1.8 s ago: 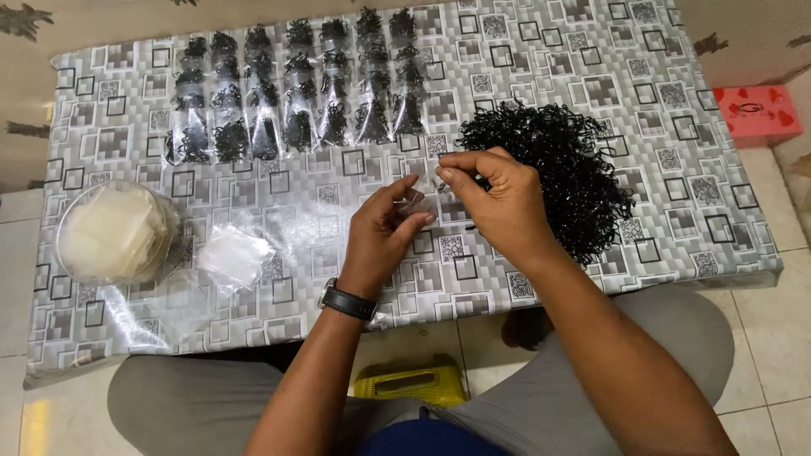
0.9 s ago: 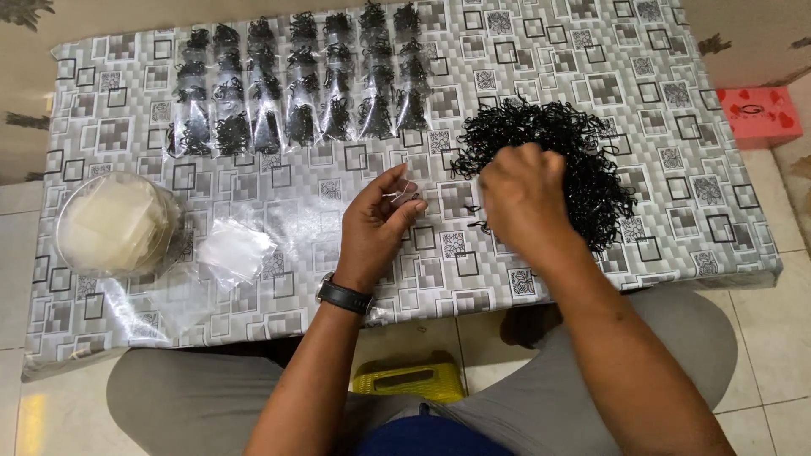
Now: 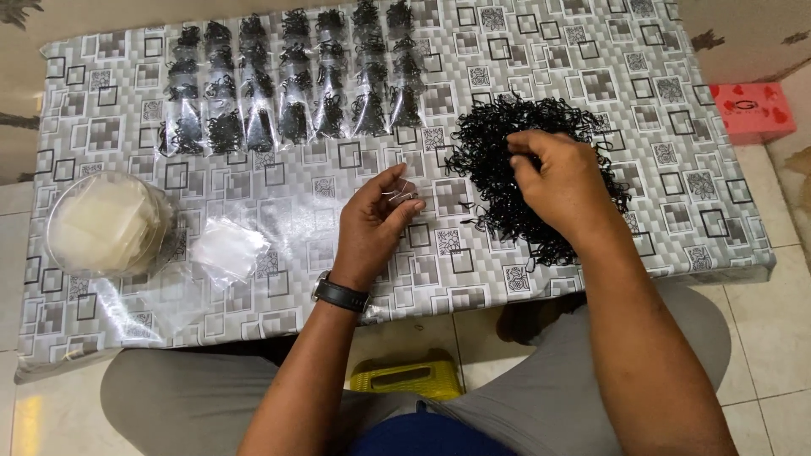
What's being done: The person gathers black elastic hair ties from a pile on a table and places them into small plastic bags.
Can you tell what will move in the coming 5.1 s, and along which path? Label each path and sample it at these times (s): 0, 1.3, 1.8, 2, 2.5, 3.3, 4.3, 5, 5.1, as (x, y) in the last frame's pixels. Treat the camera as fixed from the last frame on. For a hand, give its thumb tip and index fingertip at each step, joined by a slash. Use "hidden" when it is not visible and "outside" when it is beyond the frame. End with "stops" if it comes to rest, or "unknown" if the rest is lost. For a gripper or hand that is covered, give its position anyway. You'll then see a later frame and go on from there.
small clear plastic bag: (400, 194) (400, 193) (400, 193) (400, 193) (410, 198) (417, 202) (408, 195) stops
pinch of black hair ties: hidden hidden hidden hidden (491, 164) (439, 183) (417, 190) hidden hidden
left hand: (420, 204)/(400, 164) (420, 203)/(401, 163) (420, 203)/(399, 163) (421, 205)/(402, 163) (431, 210)/(415, 168) (435, 215)/(421, 173) (427, 207)/(409, 165) (423, 206)/(405, 165) (429, 210)/(411, 168)
right hand: (520, 164)/(506, 149) (516, 164)/(514, 161) (526, 191)/(533, 171) (525, 186)/(522, 175) (491, 162)/(493, 149) (450, 182)/(435, 164) (473, 167)/(459, 147) (505, 183)/(501, 173) (510, 176)/(504, 166)

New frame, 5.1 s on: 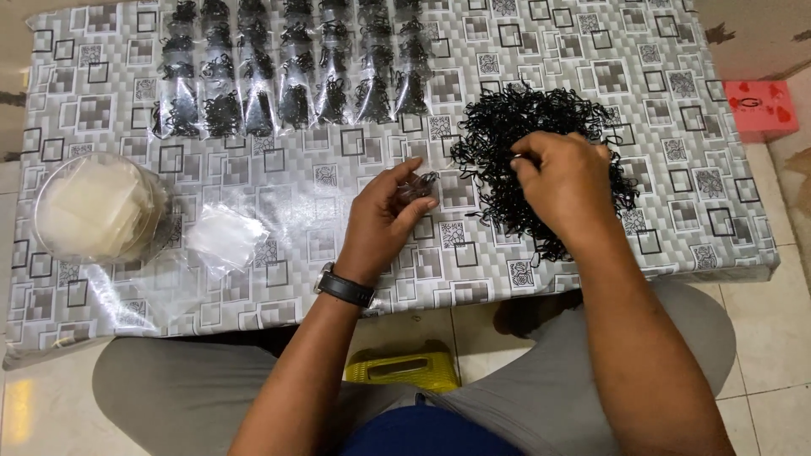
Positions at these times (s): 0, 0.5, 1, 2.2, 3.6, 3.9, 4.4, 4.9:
small clear plastic bag: (414, 189) (423, 192) (422, 192) (431, 187) (435, 195) (436, 193) (446, 196) (444, 197)
pinch of black hair ties: hidden (468, 161) (447, 172) (439, 189) hidden hidden hidden hidden
pinch of black hair ties: hidden hidden hidden hidden hidden hidden (472, 170) (451, 179)
left hand: (434, 202)/(417, 158) (440, 205)/(426, 161) (439, 204)/(424, 159) (433, 199)/(419, 160) (434, 206)/(431, 173) (436, 210)/(432, 173) (440, 213)/(439, 176) (443, 210)/(440, 175)
right hand: (518, 169)/(512, 158) (476, 160)/(475, 150) (463, 166)/(458, 153) (450, 178)/(438, 166) (532, 154)/(528, 149) (499, 190)/(499, 169) (487, 164)/(481, 158) (464, 177)/(456, 178)

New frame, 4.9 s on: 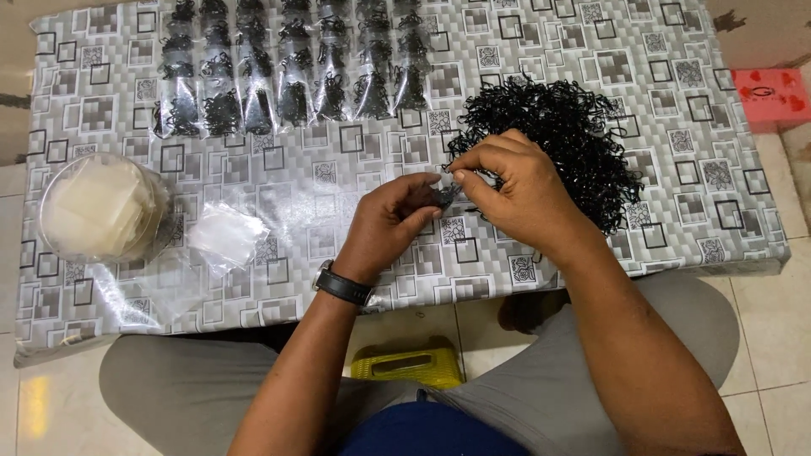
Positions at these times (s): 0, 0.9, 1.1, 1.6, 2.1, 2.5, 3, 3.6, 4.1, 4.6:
small clear plastic bag: (442, 194) (444, 194) (441, 195) (438, 192) (427, 187) (440, 194) (442, 191) (438, 185) (427, 190) (422, 196)
pinch of black hair ties: hidden hidden hidden hidden (484, 169) (467, 156) (449, 164) (442, 177) hidden hidden
left hand: (441, 207)/(438, 172) (438, 206)/(437, 170) (438, 208)/(435, 171) (434, 207)/(430, 170) (427, 200)/(419, 164) (437, 208)/(432, 172) (434, 207)/(432, 169) (434, 205)/(430, 167) (432, 206)/(422, 170) (424, 199)/(419, 186)
right hand: (462, 174)/(454, 175) (473, 178)/(457, 172) (470, 187)/(453, 182) (487, 158)/(466, 153) (495, 175)/(487, 173) (474, 160)/(475, 148) (464, 164)/(450, 157) (473, 165)/(450, 145) (443, 181)/(436, 176) (484, 169)/(478, 161)

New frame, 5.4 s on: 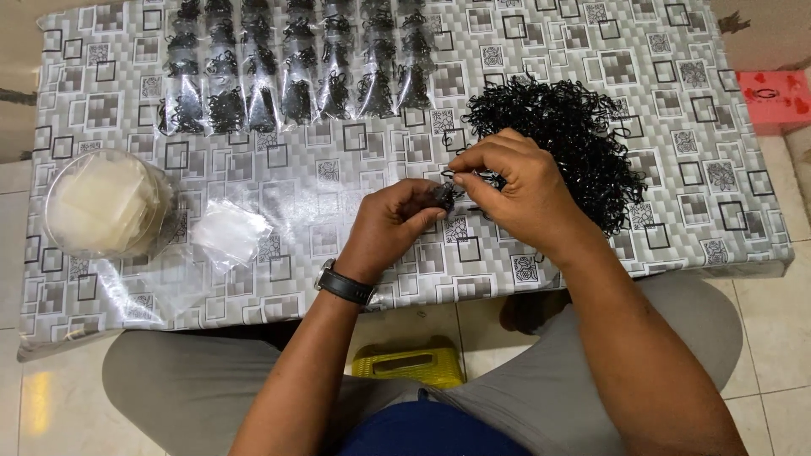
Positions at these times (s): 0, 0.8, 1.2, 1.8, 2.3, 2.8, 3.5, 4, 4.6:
small clear plastic bag: (444, 195) (446, 191) (419, 178) (406, 175) (261, 106) (259, 105) (263, 113) stops
left hand: (442, 210)/(441, 185) (441, 211)/(439, 184) (425, 191)/(412, 155) (402, 181)/(396, 162) (265, 113)/(251, 107) (296, 137)/(280, 110) (380, 199)/(382, 174) (400, 222)/(391, 187) (398, 217)/(391, 181)
right hand: (461, 175)/(452, 171) (470, 162)/(454, 158) (442, 204)/(441, 184) (432, 203)/(434, 190) (439, 201)/(440, 185) (438, 199)/(439, 183) (432, 200)/(428, 173) (435, 198)/(461, 161) (523, 166)/(523, 155)

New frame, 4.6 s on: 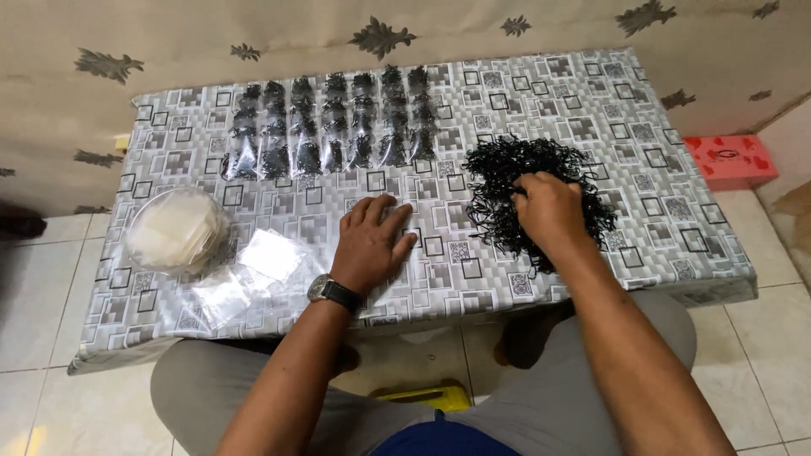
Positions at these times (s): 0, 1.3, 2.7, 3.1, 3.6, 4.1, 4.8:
left hand: (414, 236)/(408, 209) (398, 204)/(397, 192) (395, 202)/(397, 192) (395, 202)/(396, 192) (395, 200)/(398, 191) (304, 270)/(286, 248) (283, 275)/(281, 275)
right hand: (516, 199)/(516, 189) (501, 198)/(509, 165) (545, 225)/(559, 189) (554, 185)/(544, 176) (508, 211)/(518, 187) (533, 186)/(524, 178) (536, 191)/(526, 181)

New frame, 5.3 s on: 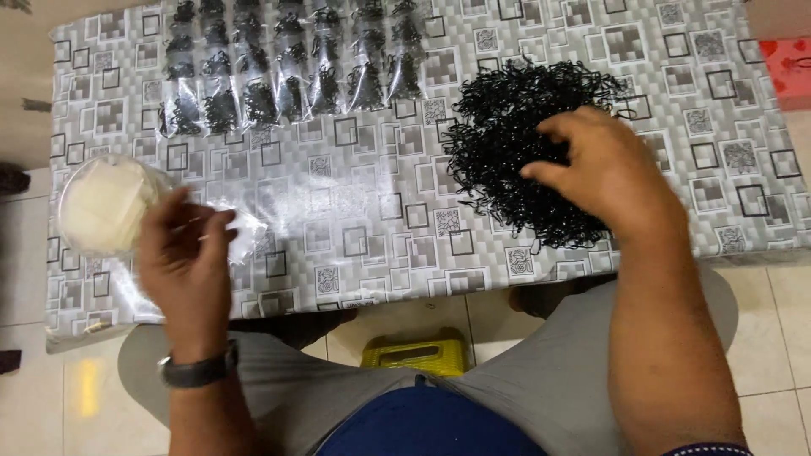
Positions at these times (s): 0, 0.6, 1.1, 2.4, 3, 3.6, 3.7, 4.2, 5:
small clear plastic bag: (203, 225) (354, 188) (358, 184) stops
left hand: (224, 215)/(192, 189) (334, 176)/(336, 173) stops
right hand: (524, 174)/(542, 127) (592, 113)/(578, 96) (559, 111)/(551, 100) (541, 161)/(533, 136) (483, 170)/(482, 149) (564, 121)/(542, 106) (555, 121)/(542, 114) (516, 153)/(515, 134) (528, 189)/(537, 104)

